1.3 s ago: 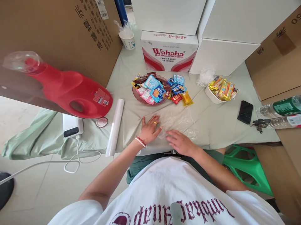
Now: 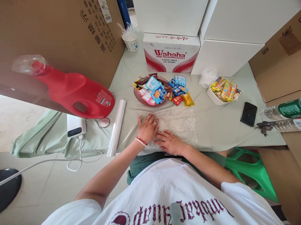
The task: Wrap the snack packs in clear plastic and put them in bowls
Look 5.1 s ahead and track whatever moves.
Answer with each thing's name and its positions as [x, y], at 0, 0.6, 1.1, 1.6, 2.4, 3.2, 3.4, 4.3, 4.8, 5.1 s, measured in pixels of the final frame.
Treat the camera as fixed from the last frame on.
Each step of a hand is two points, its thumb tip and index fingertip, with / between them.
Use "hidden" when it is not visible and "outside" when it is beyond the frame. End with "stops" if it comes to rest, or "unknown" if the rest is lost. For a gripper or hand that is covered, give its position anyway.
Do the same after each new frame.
clear plastic wrap sheet: [176, 126] [175, 129] [174, 129] [174, 131] [172, 131] [172, 130] [171, 131] [170, 132] [170, 135] [170, 132]
long yellow snack pack: [171, 96] [171, 96] [170, 99] [172, 93] [165, 130] [165, 133] [165, 133] [165, 133] [170, 129] [165, 133]
red and cream snack pack: [177, 100] [177, 100] [177, 100] [177, 100] [177, 100] [176, 97] [174, 97] [168, 132] [175, 125] [167, 128]
left hand: [158, 126]/[160, 121] [161, 133]/[159, 121] [161, 133]/[159, 121] [161, 133]/[159, 121] [162, 134]/[158, 119] [157, 130]/[155, 118] stops
right hand: [160, 149]/[153, 143] [175, 96]/[173, 96] [169, 93]/[173, 90] [172, 96]/[173, 95] [170, 135]/[165, 126] [179, 100]/[177, 92] [175, 100]/[174, 95] [170, 138]/[167, 128] [174, 133]/[172, 123] [168, 136]/[165, 124]

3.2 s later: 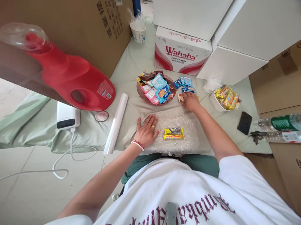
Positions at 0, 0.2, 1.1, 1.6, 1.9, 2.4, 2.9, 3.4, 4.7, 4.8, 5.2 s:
clear plastic wrap sheet: [175, 131] [174, 132] [172, 133] [172, 136] [172, 133] [172, 130] [170, 126] [169, 124] [165, 127] [166, 126] [163, 129]
long yellow snack pack: [174, 133] [174, 133] [174, 133] [176, 131] [169, 134] [174, 132] [174, 132] [174, 132] [168, 133] [168, 134] [166, 131]
red and cream snack pack: [182, 98] [180, 99] [171, 133] [179, 127] [171, 129] [173, 127] [173, 127] [173, 127] [171, 129] stops
left hand: [159, 130]/[158, 118] [160, 130]/[157, 117] [159, 130]/[157, 118] [160, 131]/[158, 118] [159, 130]/[158, 118] [148, 142]/[160, 135] [154, 136]/[155, 138] [146, 123]/[148, 118] [162, 131]/[157, 117] [162, 129]/[156, 114] [159, 123]/[160, 120]
right hand: [184, 102]/[182, 94] [180, 102]/[179, 96] [172, 139]/[169, 128] [177, 134]/[175, 124] [170, 137]/[168, 125] [178, 153]/[176, 143] [187, 140]/[182, 140] [174, 114]/[174, 105] [173, 133]/[169, 132] [174, 130]/[170, 129] [172, 136]/[166, 134]

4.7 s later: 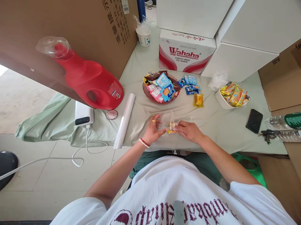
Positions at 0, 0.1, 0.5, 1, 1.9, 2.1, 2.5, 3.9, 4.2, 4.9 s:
clear plastic wrap sheet: [169, 124] [170, 124] [168, 127] [167, 127] [182, 126] [183, 127] [182, 126] [186, 128] [257, 98] [235, 91]
long yellow snack pack: [172, 130] [172, 131] [170, 129] [170, 128] [182, 126] [183, 127] [181, 128] [187, 129] [256, 98] [235, 91]
red and cream snack pack: [174, 126] [174, 126] [173, 125] [174, 125] [177, 122] [178, 122] [177, 123] [183, 127] [260, 99] [238, 90]
left hand: [166, 128]/[161, 115] [167, 126]/[160, 112] [163, 121]/[164, 118] [156, 127]/[159, 129] [175, 135]/[179, 130] [175, 133]/[179, 128] [174, 132]/[180, 130] [179, 134]/[178, 127] [150, 129]/[150, 125] [152, 131]/[155, 128]
right hand: [177, 131]/[173, 129] [178, 128]/[174, 126] [176, 133]/[170, 131] [175, 133]/[171, 132] [177, 138]/[172, 135] [192, 130]/[195, 124] [189, 124]/[190, 125] [189, 128]/[190, 120] [250, 94]/[260, 90] [246, 83]/[245, 81]

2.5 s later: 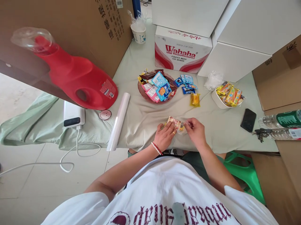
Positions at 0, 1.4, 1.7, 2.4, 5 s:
clear plastic wrap sheet: [179, 126] [183, 128] [253, 98] [232, 91] hidden
long yellow snack pack: [178, 128] [183, 129] [252, 98] [231, 91] hidden
red and cream snack pack: [174, 123] [179, 128] [255, 99] [234, 90] hidden
white bowl of yellow snacks: [228, 97] [228, 97] [228, 97] [228, 97] [254, 71]
left hand: [171, 132]/[177, 130] [176, 134]/[175, 127] [147, 129]/[146, 125] [149, 131]/[152, 128] unknown
right hand: [187, 124]/[187, 125] [186, 128]/[188, 120] [247, 94]/[256, 90] [242, 83]/[241, 81] [247, 77]/[250, 74]

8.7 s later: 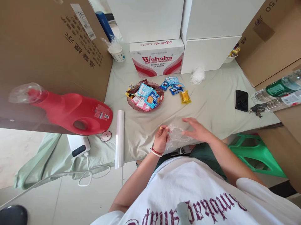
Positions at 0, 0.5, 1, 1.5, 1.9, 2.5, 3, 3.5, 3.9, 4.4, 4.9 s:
clear plastic wrap sheet: [178, 135] [174, 133] [173, 128] [175, 125] [177, 125] [177, 127] [180, 129] [184, 127] [182, 130] [181, 125] [182, 124]
left hand: [169, 127]/[167, 129] [156, 124]/[157, 130] [157, 121]/[158, 127] [157, 123]/[153, 124] [166, 129]/[167, 124] [164, 135]/[164, 122] [168, 141]/[165, 123] [168, 145]/[168, 125] [168, 146]/[169, 128] unknown
right hand: [183, 133]/[183, 121] [186, 123]/[186, 126] [184, 125]/[186, 117] [191, 121]/[192, 121] [192, 120]/[189, 115] [197, 137]/[192, 136] [184, 115]/[186, 112] [186, 107]/[190, 108] [169, 114]/[169, 111] [164, 105]/[166, 106] [177, 102]/[178, 100]

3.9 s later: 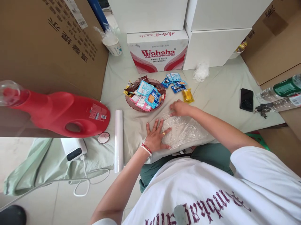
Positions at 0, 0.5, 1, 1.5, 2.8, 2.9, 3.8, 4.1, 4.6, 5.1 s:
clear plastic wrap sheet: [184, 131] [183, 125] [184, 124] [183, 126] [185, 125] [186, 126] [182, 124] [185, 126] [182, 126] [185, 127]
right hand: [171, 114]/[171, 110] [166, 104]/[168, 105] [180, 101]/[181, 98] [192, 149]/[186, 150] [185, 141]/[180, 137] [182, 140]/[177, 135] [179, 142]/[181, 143] [179, 156]/[182, 155] [198, 126]/[203, 120] [209, 127]/[211, 127]

